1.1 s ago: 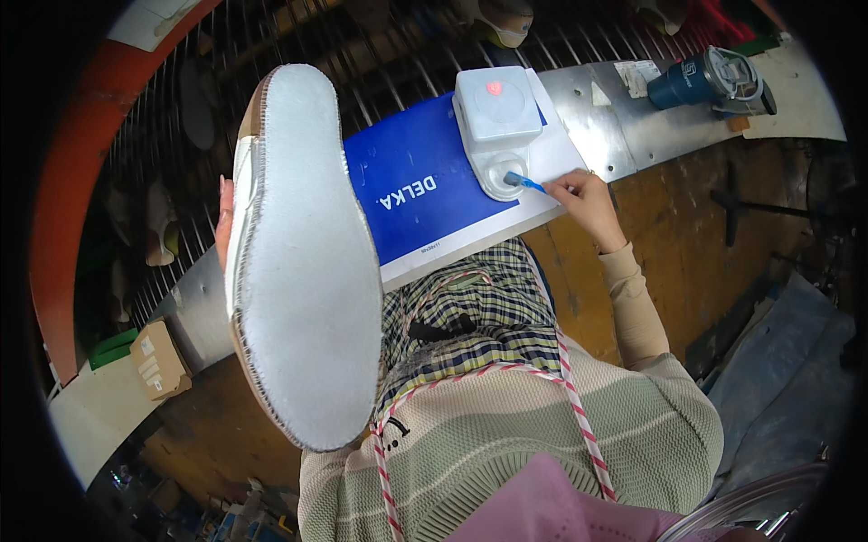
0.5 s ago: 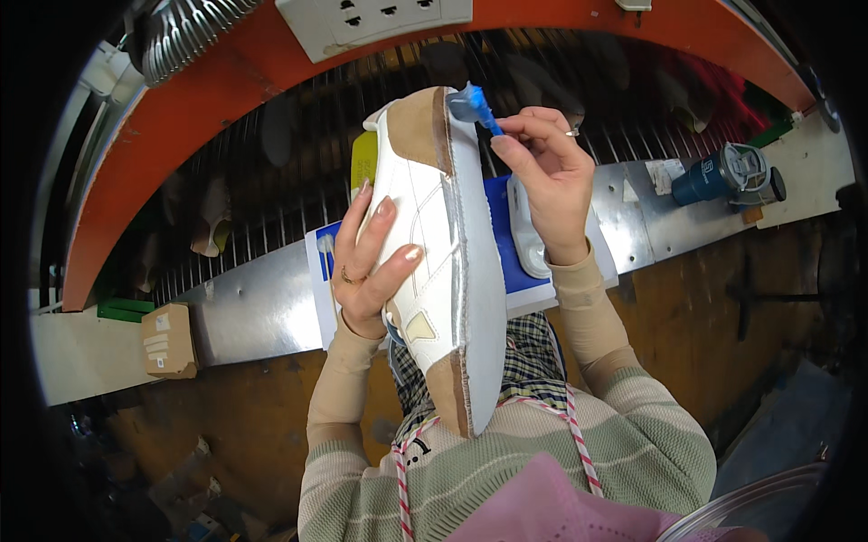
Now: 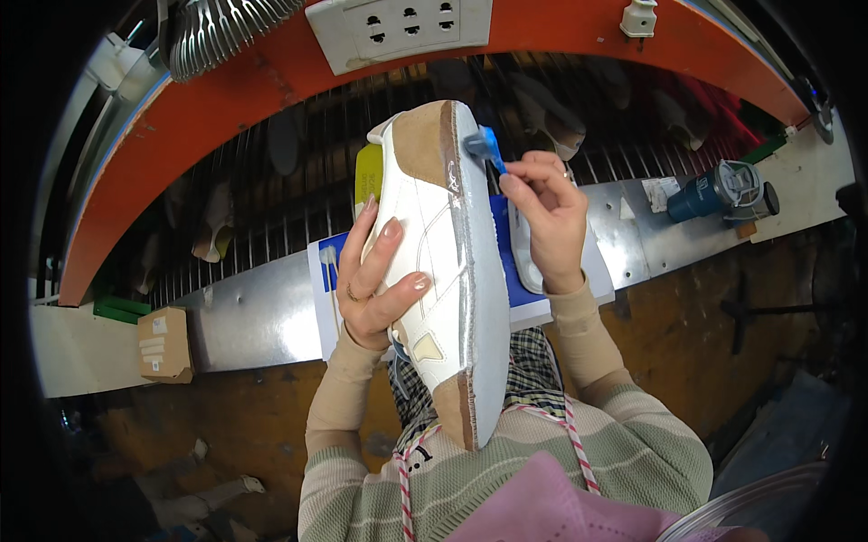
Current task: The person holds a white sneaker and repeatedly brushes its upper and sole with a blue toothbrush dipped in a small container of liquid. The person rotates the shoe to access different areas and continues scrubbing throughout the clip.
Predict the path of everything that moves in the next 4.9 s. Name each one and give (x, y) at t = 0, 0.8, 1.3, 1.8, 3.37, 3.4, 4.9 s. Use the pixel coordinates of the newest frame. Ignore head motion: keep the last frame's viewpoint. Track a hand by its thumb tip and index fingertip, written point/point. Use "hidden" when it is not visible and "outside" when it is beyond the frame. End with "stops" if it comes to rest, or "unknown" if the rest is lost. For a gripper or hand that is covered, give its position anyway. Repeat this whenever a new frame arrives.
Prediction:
white and tan sneaker: (443, 268) (447, 264) (440, 260) (440, 246) (438, 233) (438, 234) (426, 239)
blue toothbrush: (500, 164) (536, 135) (532, 205) (528, 216) (541, 235) (541, 231) (589, 276)
left hand: (432, 275)/(426, 271) (444, 282)/(461, 290) (440, 275)/(453, 278) (442, 256)/(453, 252) (439, 248)/(446, 234) (439, 249)/(447, 236) (403, 222)/(406, 191)
right hand: (499, 192)/(503, 172) (540, 149)/(547, 131) (535, 216)/(540, 193) (526, 231)/(536, 211) (543, 251)/(549, 230) (544, 246)/(551, 225) (583, 276)/(590, 272)

